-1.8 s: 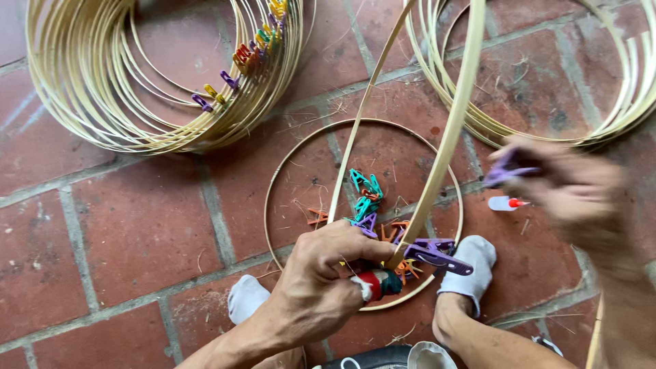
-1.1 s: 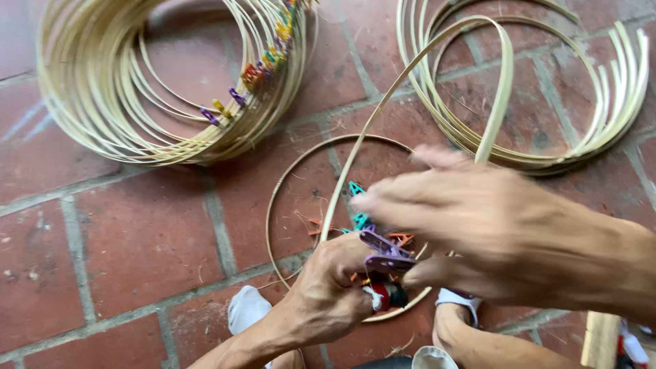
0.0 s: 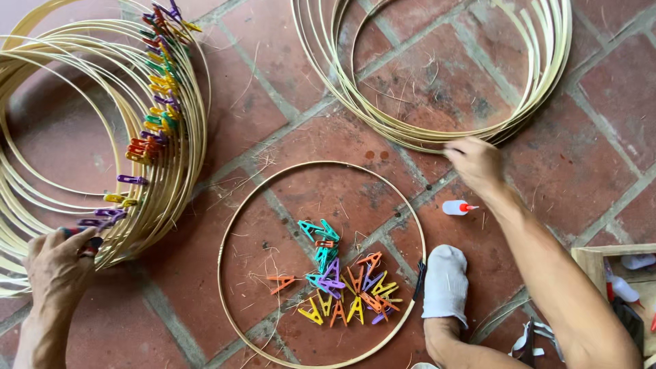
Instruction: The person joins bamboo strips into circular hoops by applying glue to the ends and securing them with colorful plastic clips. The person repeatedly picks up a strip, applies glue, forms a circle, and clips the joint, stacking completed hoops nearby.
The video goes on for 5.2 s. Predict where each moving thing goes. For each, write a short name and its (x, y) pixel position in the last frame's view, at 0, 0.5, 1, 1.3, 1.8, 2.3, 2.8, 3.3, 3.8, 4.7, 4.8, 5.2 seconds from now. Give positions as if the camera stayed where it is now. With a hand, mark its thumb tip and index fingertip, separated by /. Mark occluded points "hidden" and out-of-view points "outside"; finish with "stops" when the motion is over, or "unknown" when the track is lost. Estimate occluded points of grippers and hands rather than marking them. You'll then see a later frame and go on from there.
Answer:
bamboo strip hoop: (64, 169) outside stops
bamboo strip hoop: (436, 56) (411, 75) (389, 194) (381, 208) (340, 229) (307, 237) (321, 240) (324, 238) (322, 249) (323, 285) (323, 283) (326, 255)
bamboo template ring with black tape: (322, 264) (322, 264) (322, 264) (322, 264) (322, 264) (322, 264) (316, 242) (320, 239) (329, 268) (326, 279) (326, 279) (322, 262)
left hand: (89, 243)/(91, 229) (283, 211)/(293, 199) (319, 247)/(331, 236) (278, 291)/(278, 257) (180, 256)/(166, 237) (194, 282)/(188, 268) (203, 273)/(195, 262) (205, 277)/(198, 264) (213, 272)/(219, 263) (345, 203)/(364, 202) (345, 204)/(365, 201) (326, 149)/(343, 152)
right hand: (446, 148)/(447, 144) (441, 174)/(439, 172) (563, 161)/(572, 156) (561, 170)/(570, 153) (506, 241)/(508, 236) (415, 204)/(417, 197) (412, 203)/(403, 190) (416, 201)/(403, 189) (393, 204)/(382, 192) (383, 211)/(379, 211) (379, 208)/(376, 210) (390, 185)/(388, 187)

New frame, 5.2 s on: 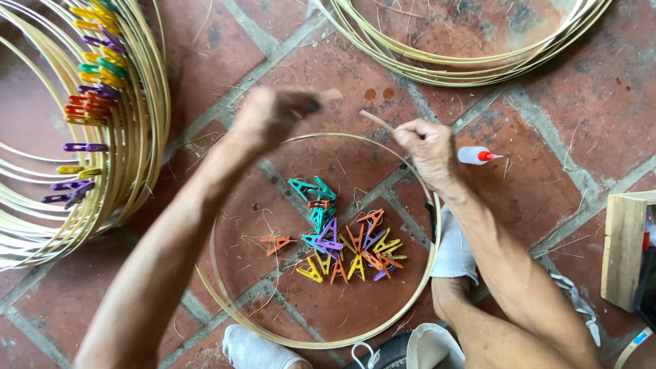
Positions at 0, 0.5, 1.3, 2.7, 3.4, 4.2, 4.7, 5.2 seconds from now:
bamboo strip hoop: (318, 220) (300, 333) outside (206, 196) (189, 203) (197, 277) (250, 239) (205, 203)
glue bottle with red cap: (477, 156) (477, 156) hidden (435, 253) outside (472, 147) (465, 154) (465, 154)
orange plastic clip: (371, 218) (371, 218) (371, 218) (371, 218) (371, 218) (371, 218) (362, 213) (285, 313)
left hand: (309, 94)/(330, 97) (296, 303)/(333, 272) outside (276, 350)/(251, 286) (278, 367)/(260, 296) outside/(228, 351) outside/(275, 327) (294, 326)/(269, 270)
right hand: (392, 134)/(390, 136) (400, 261)/(397, 257) outside (459, 223)/(459, 171) (426, 341)/(378, 292) (461, 137)/(479, 122) (377, 218)/(370, 214) (361, 250)/(351, 224)

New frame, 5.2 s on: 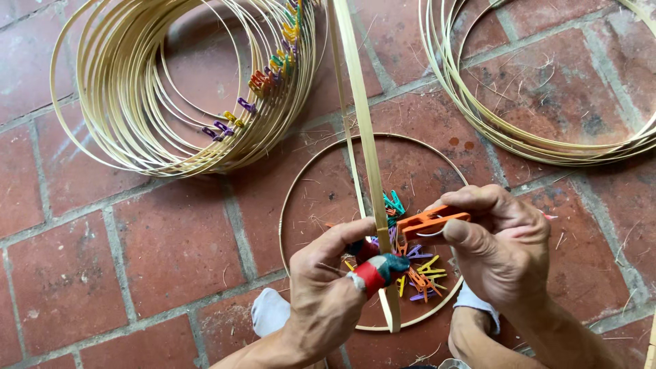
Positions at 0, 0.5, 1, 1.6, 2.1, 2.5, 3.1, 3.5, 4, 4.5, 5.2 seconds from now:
bamboo strip hoop: (367, 159) (366, 182) (388, 160) (431, 190) (258, 102) (153, 59) (179, 100) hidden hidden hidden hidden
bamboo strip: hidden hidden hidden hidden hidden hidden (559, 68) (506, 159) (453, 201) (360, 217) (382, 230)
bamboo template ring with black tape: (376, 232) (376, 232) (376, 232) (376, 232) (376, 232) (376, 232) (376, 232) (376, 232) (376, 232) (376, 232) (383, 220)
orange plastic clip: (430, 221) (437, 237) (385, 255) hidden (254, 259) (170, 103) (210, 151) hidden hidden hidden hidden
teal plastic clip: (396, 202) (396, 202) (399, 203) (405, 285) (123, 235) (132, 101) (201, 145) stops
left hand: (394, 265)/(386, 222) (384, 272)/(375, 226) (372, 300)/(370, 277) (406, 338)/(425, 319) (188, 306)/(210, 254) (151, 119)/(148, 117) (181, 158)/(181, 146) (333, 128)/(339, 131) (283, 167)/(293, 155) (257, 193)/(253, 179) (259, 197)/(260, 181)
right hand: (461, 227)/(457, 209) (436, 258)/(425, 209) (396, 199)/(397, 195) (432, 292)/(387, 216) (515, 172)/(534, 115) (560, 179)/(560, 170) (522, 141)/(522, 151) (535, 271)/(541, 262) (642, 202)/outside (464, 208)/(473, 204) (487, 202)/(478, 185)

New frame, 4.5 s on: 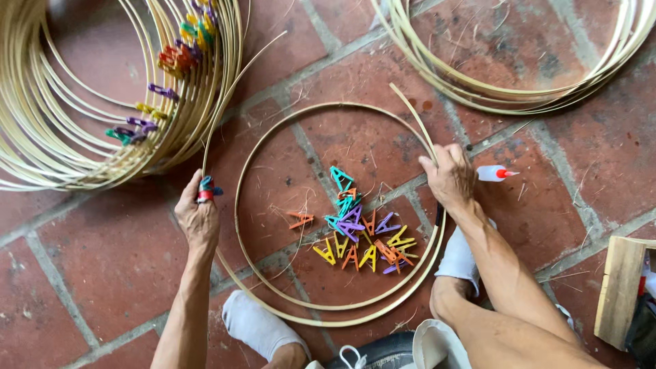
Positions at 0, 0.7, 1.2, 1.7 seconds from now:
bamboo strip: (323, 190) (347, 200) (354, 202) (344, 229)
bamboo template ring with black tape: (339, 206) (342, 193) (346, 195) (344, 229)
left hand: (206, 182)/(198, 168) (211, 186)/(207, 168) (235, 185)/(233, 172) (315, 143)/(325, 134)
right hand: (427, 162)/(436, 157) (448, 154)/(438, 138) (434, 164)/(421, 147) (423, 175)/(415, 161)

